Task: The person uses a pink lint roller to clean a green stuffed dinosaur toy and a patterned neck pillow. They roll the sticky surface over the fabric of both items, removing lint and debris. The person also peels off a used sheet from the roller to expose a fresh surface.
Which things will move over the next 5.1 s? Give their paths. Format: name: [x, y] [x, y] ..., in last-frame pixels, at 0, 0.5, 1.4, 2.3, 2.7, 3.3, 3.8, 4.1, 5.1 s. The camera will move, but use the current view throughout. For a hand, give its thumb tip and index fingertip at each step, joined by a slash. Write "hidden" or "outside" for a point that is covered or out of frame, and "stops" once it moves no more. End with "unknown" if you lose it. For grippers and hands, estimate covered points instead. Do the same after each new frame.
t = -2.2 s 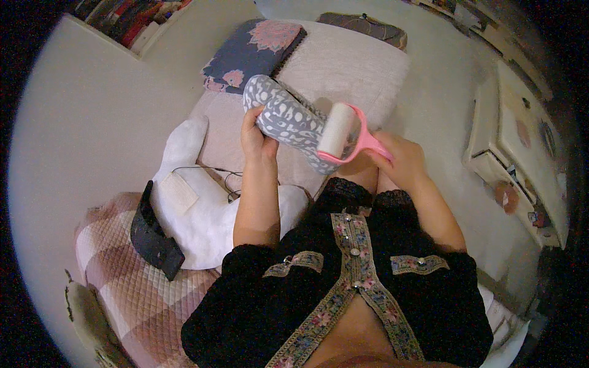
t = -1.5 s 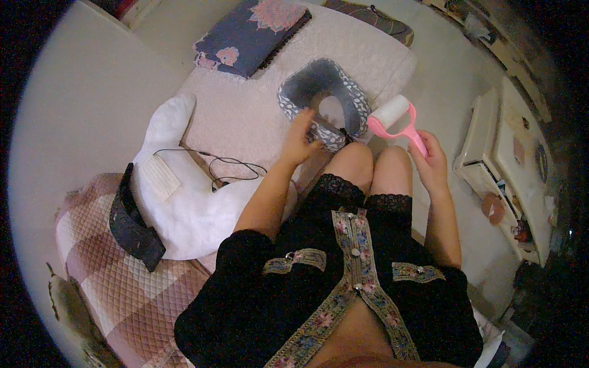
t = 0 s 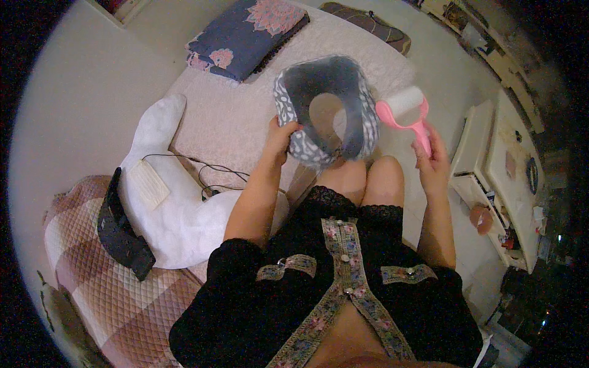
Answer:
gray patterned neck pillow: [326, 109] [345, 162] [341, 160] [354, 229] [388, 175] [376, 177] [365, 183] [362, 181] [333, 143]
pink lint roller: [407, 114] [383, 141] [381, 158] [489, 177] [491, 174] [447, 207] [434, 195] [460, 197] [413, 123]
left hand: [299, 126]/[290, 114] [314, 165]/[310, 140] [312, 166]/[300, 139] [299, 221]/[256, 149] [322, 240]/[295, 130] [353, 201]/[348, 153] [333, 201]/[318, 164] [329, 196]/[310, 159] [281, 154]/[285, 135]
right hand: [414, 142]/[420, 124] [402, 155]/[399, 136] [393, 178]/[388, 169] [440, 210]/[460, 194] [439, 215]/[457, 195] [455, 237]/[477, 176] [446, 212]/[444, 182] [467, 215]/[472, 191] [432, 141]/[427, 123]

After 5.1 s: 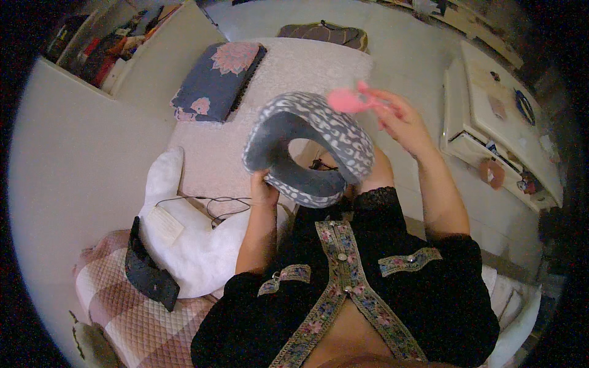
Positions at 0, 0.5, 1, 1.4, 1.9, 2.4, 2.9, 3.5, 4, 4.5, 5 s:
gray patterned neck pillow: [308, 147] [311, 163] [301, 161] [305, 161] [304, 161] [305, 162] [308, 159] [312, 159] [316, 157] [300, 144] [303, 138]
pink lint roller: [354, 100] [386, 179] [315, 136] [353, 155] [324, 162] [325, 175] [338, 138] [348, 157] [397, 168] [396, 155] [316, 167]
left hand: [265, 169]/[266, 154] [275, 171]/[284, 168] [319, 203]/[311, 174] [315, 207]/[308, 177] [303, 209]/[306, 185] [306, 213]/[303, 197] [311, 203]/[308, 179] [312, 203]/[310, 177] [310, 201]/[314, 174] [289, 183]/[277, 156] [254, 172]/[265, 147]
right hand: [376, 108]/[369, 95] [400, 181]/[398, 169] [335, 150]/[332, 133] [373, 170]/[368, 155] [350, 167]/[348, 160] [343, 176]/[345, 168] [355, 158]/[354, 141] [368, 179]/[359, 164] [412, 174]/[407, 166] [414, 169]/[395, 178] [351, 182]/[348, 161]

